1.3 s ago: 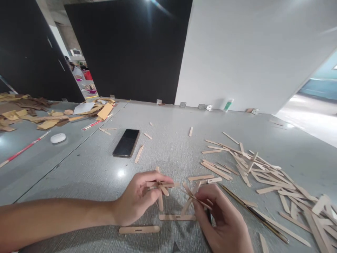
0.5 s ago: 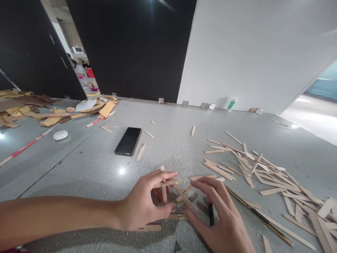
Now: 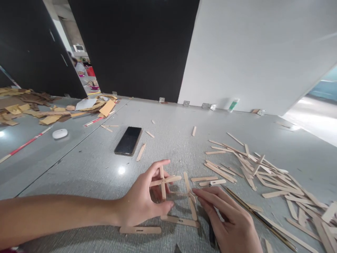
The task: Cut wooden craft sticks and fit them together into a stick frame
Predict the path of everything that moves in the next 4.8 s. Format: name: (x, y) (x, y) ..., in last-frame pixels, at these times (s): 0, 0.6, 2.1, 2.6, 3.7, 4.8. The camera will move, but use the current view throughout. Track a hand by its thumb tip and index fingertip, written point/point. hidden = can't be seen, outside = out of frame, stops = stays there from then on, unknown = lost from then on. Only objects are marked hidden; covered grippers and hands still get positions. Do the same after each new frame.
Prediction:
crossed pair of wooden craft sticks: (163, 181) (163, 182) (169, 184) (168, 183) (168, 187) (169, 193)
wooden craft stick: hidden hidden hidden hidden (178, 194) (179, 201)
left hand: (174, 205)/(171, 162) (173, 206)/(176, 185) (178, 215)/(169, 167) (177, 208)/(167, 167) (179, 216)/(165, 174) (178, 203)/(173, 178)
right hand: (201, 197)/(191, 192) (201, 202)/(191, 195) (202, 201)/(192, 197) stops

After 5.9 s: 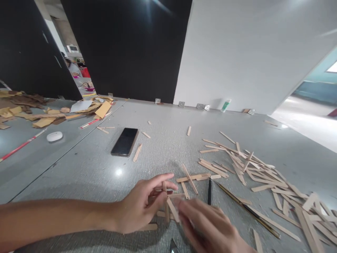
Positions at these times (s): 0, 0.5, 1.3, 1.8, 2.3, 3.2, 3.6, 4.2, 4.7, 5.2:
crossed pair of wooden craft sticks: (166, 200) (178, 192) (173, 194) (174, 185) (168, 190) (171, 198) (173, 198) (174, 201) (173, 205) (171, 195)
wooden craft stick: (173, 209) (176, 191) hidden hidden hidden (165, 196) (167, 197) (168, 203) (167, 206) hidden
left hand: (168, 196)/(176, 178) (168, 199)/(177, 188) (166, 199)/(172, 206) (174, 196)/(167, 184) (174, 198)/(167, 186) (177, 208)/(176, 210) (173, 204)/(173, 174) (173, 211)/(171, 199) (174, 219)/(170, 203) (176, 207)/(171, 180)
right hand: (184, 215)/(172, 201) (188, 196)/(185, 200) (183, 219)/(172, 217) (184, 201)/(178, 194) (183, 205)/(172, 195) (184, 204)/(175, 203) (180, 198)/(174, 207) (182, 200)/(175, 211) (179, 203)/(177, 219) (177, 212)/(172, 207)

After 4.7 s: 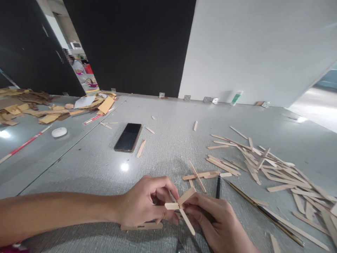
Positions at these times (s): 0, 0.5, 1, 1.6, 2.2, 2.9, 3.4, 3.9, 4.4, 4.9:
crossed pair of wooden craft sticks: (180, 204) (178, 194) (180, 193) (180, 192) (181, 194) (181, 193) (181, 192) (182, 193) (184, 198) (186, 206)
wooden craft stick: (173, 206) hidden hidden hidden hidden hidden hidden hidden (182, 201) (183, 213)
left hand: (181, 221)/(176, 203) (184, 208)/(177, 178) (185, 201)/(173, 222) (185, 204)/(171, 218) (183, 201)/(167, 216) (183, 201)/(166, 216) (180, 197)/(166, 215) (180, 198)/(170, 216) (183, 203)/(170, 222) (182, 210)/(170, 227)
right hand: (187, 203)/(184, 220) (184, 212)/(179, 207) (193, 205)/(183, 203) (191, 205)/(184, 204) (191, 205)/(183, 205) (190, 206)/(185, 210) (191, 207)/(186, 212) (194, 198)/(186, 191) (198, 211)/(182, 201) (203, 209)/(185, 208)

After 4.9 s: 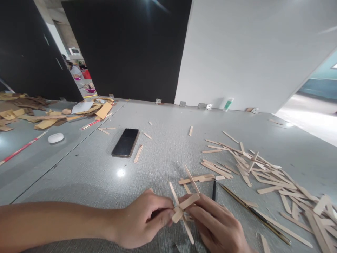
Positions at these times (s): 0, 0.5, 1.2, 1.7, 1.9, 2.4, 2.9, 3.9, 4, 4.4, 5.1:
crossed pair of wooden craft sticks: (181, 208) (179, 201) (176, 191) (178, 201) (177, 199) (174, 194) (175, 195) (177, 203) (177, 204) (175, 202) (174, 197)
wooden craft stick: (177, 216) (177, 205) (173, 195) (177, 206) (173, 201) (172, 197) (173, 199) (176, 213) (176, 213) (176, 204) (176, 200)
left hand: (177, 213)/(165, 229) (177, 211)/(177, 203) (174, 195)/(166, 183) (177, 209)/(175, 228) (175, 203)/(176, 222) (176, 201)/(172, 222) (179, 203)/(166, 222) (173, 211)/(171, 206) (174, 211)/(169, 207) (175, 210)/(164, 207) (175, 200)/(167, 196)
right hand: (196, 211)/(179, 211) (188, 208)/(176, 204) (187, 204)/(179, 196) (191, 213)/(179, 211) (188, 211)/(182, 216) (183, 204)/(181, 216) (185, 204)/(180, 211) (189, 217)/(183, 221) (187, 213)/(183, 222) (185, 212)/(183, 230) (179, 213)/(176, 222)

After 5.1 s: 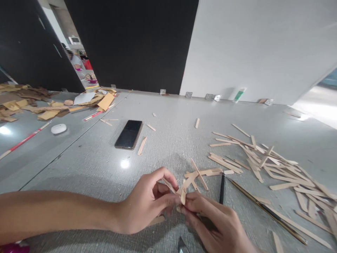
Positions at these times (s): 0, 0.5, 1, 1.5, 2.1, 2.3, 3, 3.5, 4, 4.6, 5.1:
crossed pair of wooden craft sticks: (181, 191) (180, 199) (184, 201) (181, 198) (182, 203) (183, 205) (175, 196) (173, 185) (168, 173) (173, 170) (173, 170)
crossed pair of wooden craft sticks: (200, 174) (200, 174) (200, 174) (200, 174) (200, 174) (200, 174) (200, 174) (199, 175) (200, 174) (185, 202) (179, 187)
wooden craft stick: (184, 195) (186, 205) (196, 199) (195, 198) (191, 201) (192, 197) (213, 168) (218, 168) stops
left hand: (183, 195)/(174, 190) (188, 220)/(176, 203) (190, 225)/(180, 200) (185, 192)/(183, 201) (188, 200)/(181, 208) (188, 200)/(183, 212) (182, 196)/(175, 188) (180, 182)/(172, 183) (165, 174)/(169, 178) (179, 201)/(188, 204) (178, 188)/(179, 196)
right hand: (187, 208)/(184, 217) (189, 212)/(191, 227) (195, 196)/(185, 196) (201, 193)/(186, 194) (196, 196)/(183, 201) (196, 194)/(182, 198) (218, 170)/(219, 180) (206, 173)/(201, 179) (203, 173)/(201, 178) (181, 204)/(181, 207) (197, 187)/(189, 183)

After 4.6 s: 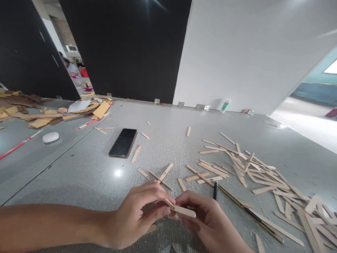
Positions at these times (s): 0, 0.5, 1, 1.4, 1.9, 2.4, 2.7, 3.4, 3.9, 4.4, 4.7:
crossed pair of wooden craft sticks: (175, 208) (170, 194) (174, 193) (170, 191) (169, 191) (169, 191) (172, 195) (171, 199) (167, 189) (169, 199) (175, 200)
slotted wooden craft stick: (183, 186) (186, 194) (190, 200) (207, 157) (206, 153) (187, 176) (184, 180) (180, 179) (182, 180) (176, 186) (173, 187)
left hand: (169, 207)/(177, 209) (168, 194)/(170, 202) (167, 188)/(171, 193) (165, 185)/(168, 188) (165, 189)/(170, 191) (168, 188)/(170, 189) (170, 194)/(172, 196) (176, 205)/(177, 202) (170, 191)/(170, 194) (177, 210)/(171, 202) (176, 207)/(170, 201)
right hand: (171, 210)/(171, 213) (186, 193)/(180, 189) (198, 199)/(193, 204) (214, 165)/(211, 167) (209, 166)/(210, 168) (191, 186)/(190, 192) (189, 190)/(189, 194) (186, 189)/(187, 193) (190, 191)/(188, 195) (183, 197)/(183, 202) (181, 200)/(181, 208)

